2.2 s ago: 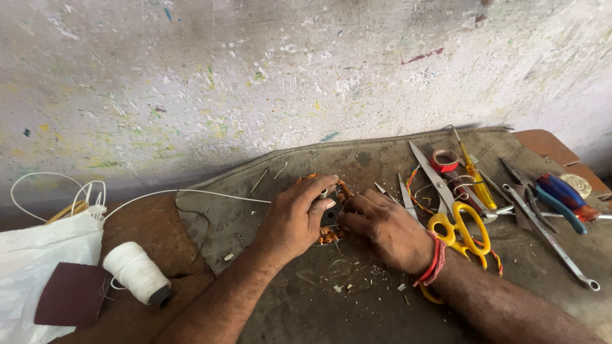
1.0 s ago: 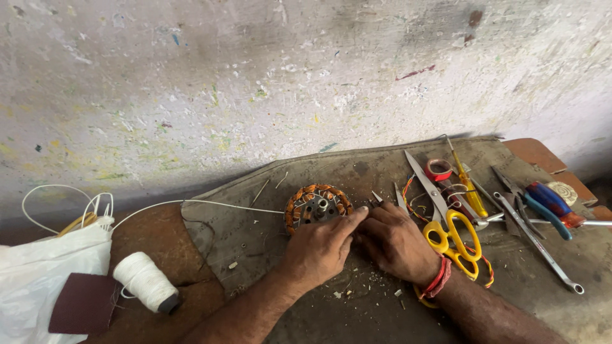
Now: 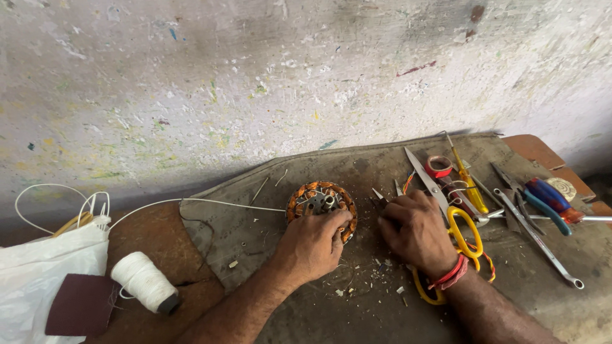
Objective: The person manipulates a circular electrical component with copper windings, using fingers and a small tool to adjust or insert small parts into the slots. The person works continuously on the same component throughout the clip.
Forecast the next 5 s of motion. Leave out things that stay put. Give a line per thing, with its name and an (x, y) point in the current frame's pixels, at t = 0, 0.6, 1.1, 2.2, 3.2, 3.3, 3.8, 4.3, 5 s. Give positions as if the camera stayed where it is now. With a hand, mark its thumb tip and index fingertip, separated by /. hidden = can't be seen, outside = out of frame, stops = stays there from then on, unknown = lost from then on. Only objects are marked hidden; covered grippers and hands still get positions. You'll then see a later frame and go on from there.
right hand: (380, 220)/(385, 219) (356, 246)/(354, 228) (362, 238)/(367, 232) (371, 231)/(367, 222) (368, 242)/(357, 220) (369, 237)/(357, 217) (372, 236)/(358, 220) (370, 239)/(356, 221) (363, 238)/(356, 222)

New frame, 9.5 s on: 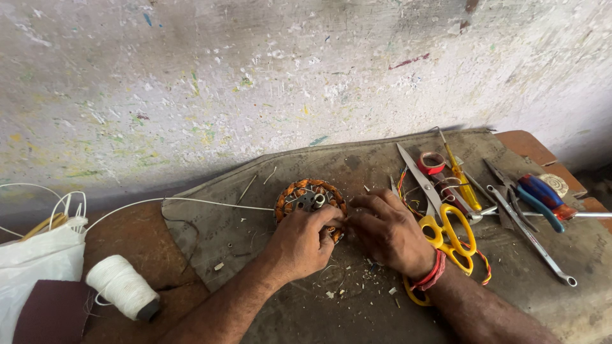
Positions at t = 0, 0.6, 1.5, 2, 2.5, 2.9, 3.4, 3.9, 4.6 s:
right hand: (348, 233)/(348, 218) (354, 232)/(349, 218) (356, 235)/(349, 222) (357, 231)/(359, 220) (361, 216)/(358, 209) (359, 232)/(353, 221) (356, 233)/(351, 222) (352, 235)/(350, 223) (349, 231)/(346, 222)

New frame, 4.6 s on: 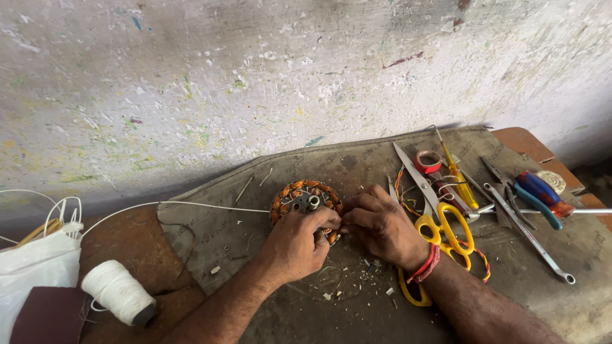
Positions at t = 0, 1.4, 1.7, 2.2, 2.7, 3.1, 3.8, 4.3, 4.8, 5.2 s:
left hand: (324, 237)/(334, 223) (351, 221)/(339, 214) (349, 222)/(341, 214) (343, 225)/(341, 215) (345, 240)/(348, 225) (318, 214)/(303, 179) (323, 217)/(319, 193) (324, 216)/(320, 193) (324, 213)/(320, 194) (321, 209)/(319, 195)
right hand: (345, 232)/(342, 223) (359, 228)/(357, 218) (360, 227)/(361, 221) (365, 225)/(359, 218) (363, 224)/(357, 215) (369, 226)/(361, 204) (349, 228)/(336, 228) (344, 232)/(335, 231) (343, 231)/(341, 233) (346, 232)/(336, 234)

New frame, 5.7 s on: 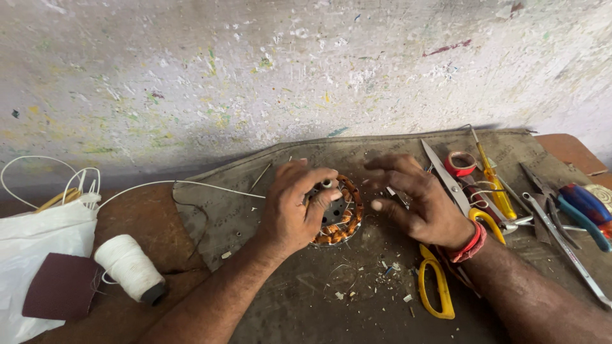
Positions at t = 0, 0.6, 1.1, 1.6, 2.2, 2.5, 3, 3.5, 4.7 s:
left hand: (337, 193)/(334, 176) (329, 199)/(326, 172) (352, 253)/(344, 233) (358, 240)/(350, 230) (355, 233)/(347, 235) (356, 236)/(347, 234) (356, 236)/(349, 233) (354, 233)/(350, 230) (344, 244)/(343, 242)
right hand: (377, 206)/(367, 191) (374, 248)/(374, 236) (371, 243)/(370, 238) (374, 235)/(368, 240) (381, 235)/(370, 230) (363, 242)/(360, 233) (369, 237)/(368, 234) (366, 236)/(367, 220) (379, 235)/(369, 226)

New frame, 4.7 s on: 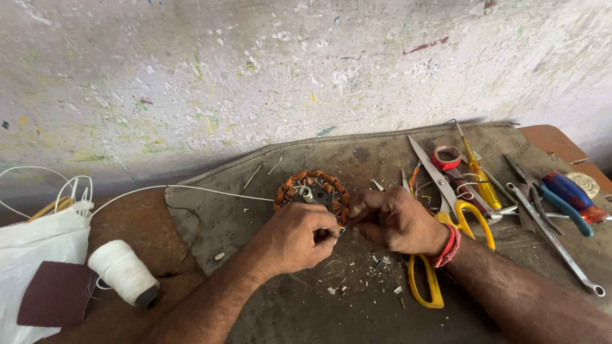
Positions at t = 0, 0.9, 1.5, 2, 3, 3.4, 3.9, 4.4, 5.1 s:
left hand: (333, 241)/(332, 239) (338, 232)/(341, 222) (331, 250)/(330, 250) (332, 232)/(332, 192) (342, 227)/(336, 177) (340, 228)/(334, 181) (341, 224)/(337, 182) stops
right hand: (367, 229)/(356, 221) (378, 192)/(375, 185) (353, 224)/(335, 198) (345, 225)/(337, 208) (352, 222)/(347, 209) (353, 219)/(350, 207) (359, 222)/(349, 209) (353, 224)/(344, 216) (353, 224)/(349, 215)

